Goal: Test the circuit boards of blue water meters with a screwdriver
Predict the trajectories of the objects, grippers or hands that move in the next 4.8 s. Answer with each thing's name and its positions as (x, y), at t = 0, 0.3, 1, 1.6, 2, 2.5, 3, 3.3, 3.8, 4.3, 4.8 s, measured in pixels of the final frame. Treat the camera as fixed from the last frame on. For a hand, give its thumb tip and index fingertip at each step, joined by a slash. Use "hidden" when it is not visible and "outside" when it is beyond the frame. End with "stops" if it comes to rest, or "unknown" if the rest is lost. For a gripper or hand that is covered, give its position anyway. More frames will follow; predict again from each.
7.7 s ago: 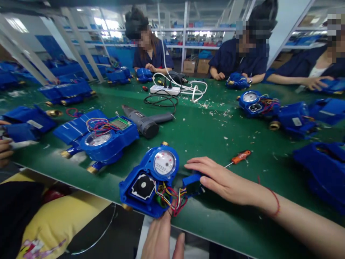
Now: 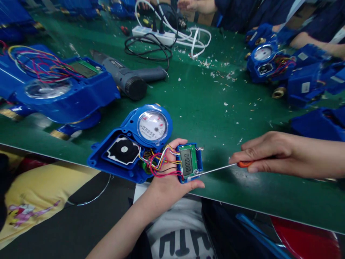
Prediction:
orange-handled screwdriver: hidden (238, 165) (241, 139) (231, 152) stops
left hand: (205, 181)/(185, 144) (204, 181)/(183, 143) (201, 182)/(181, 141) (195, 176)/(180, 141) (196, 177)/(182, 145) (196, 175)/(182, 145) (194, 177)/(182, 145) (191, 177)/(184, 147) (195, 180)/(180, 145) (205, 186)/(185, 143) (202, 183)/(177, 135)

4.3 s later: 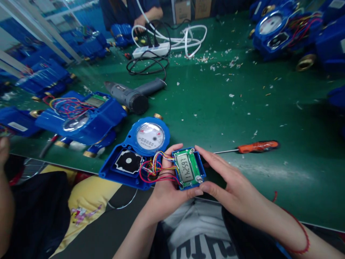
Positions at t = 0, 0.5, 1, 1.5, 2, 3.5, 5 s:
left hand: (209, 190)/(183, 148) (206, 187)/(178, 140) (205, 193)/(170, 140) (204, 196)/(169, 143) (207, 197)/(174, 143) (208, 199)/(167, 141) (177, 190)/(177, 181)
right hand: (200, 184)/(197, 149) (199, 183)/(197, 149) (198, 187)/(199, 151) (199, 196)/(197, 154) (200, 190)/(199, 151) (195, 196)/(192, 144) (198, 198)/(202, 148)

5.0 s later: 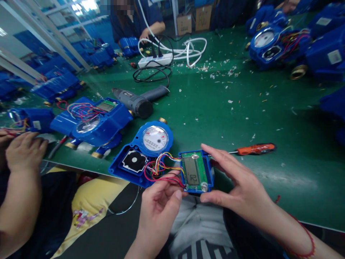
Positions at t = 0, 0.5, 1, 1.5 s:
LCD circuit board in blue holder: (196, 171) (195, 171) (196, 173) (192, 178)
left hand: (181, 188)/(181, 179) (183, 189)/(184, 180) (182, 194)/(174, 185) (176, 189)/(185, 191)
right hand: (200, 194)/(203, 148) (200, 194)/(202, 149) (199, 195)/(204, 154) (196, 198)/(200, 161)

